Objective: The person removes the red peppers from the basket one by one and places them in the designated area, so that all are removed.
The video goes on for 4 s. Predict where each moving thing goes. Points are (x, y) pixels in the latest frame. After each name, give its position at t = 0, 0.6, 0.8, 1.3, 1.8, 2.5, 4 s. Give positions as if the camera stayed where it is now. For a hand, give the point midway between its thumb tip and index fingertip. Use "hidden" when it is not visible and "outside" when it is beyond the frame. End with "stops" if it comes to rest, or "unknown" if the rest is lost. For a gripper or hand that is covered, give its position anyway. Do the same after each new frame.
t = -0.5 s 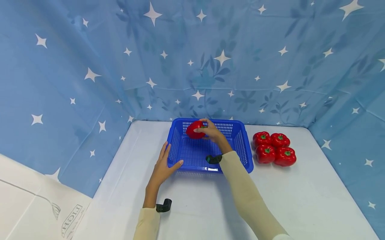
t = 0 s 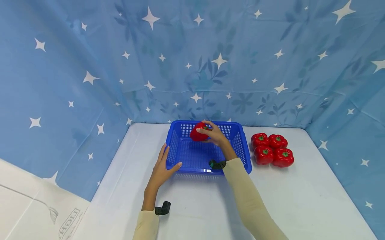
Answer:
red bell pepper: (199, 132) (203, 128) (206, 125) (212, 125) (222, 131) (241, 139) (274, 170)
right hand: (203, 125) (209, 121) (211, 119) (217, 118) (223, 126) (243, 135) (279, 166)

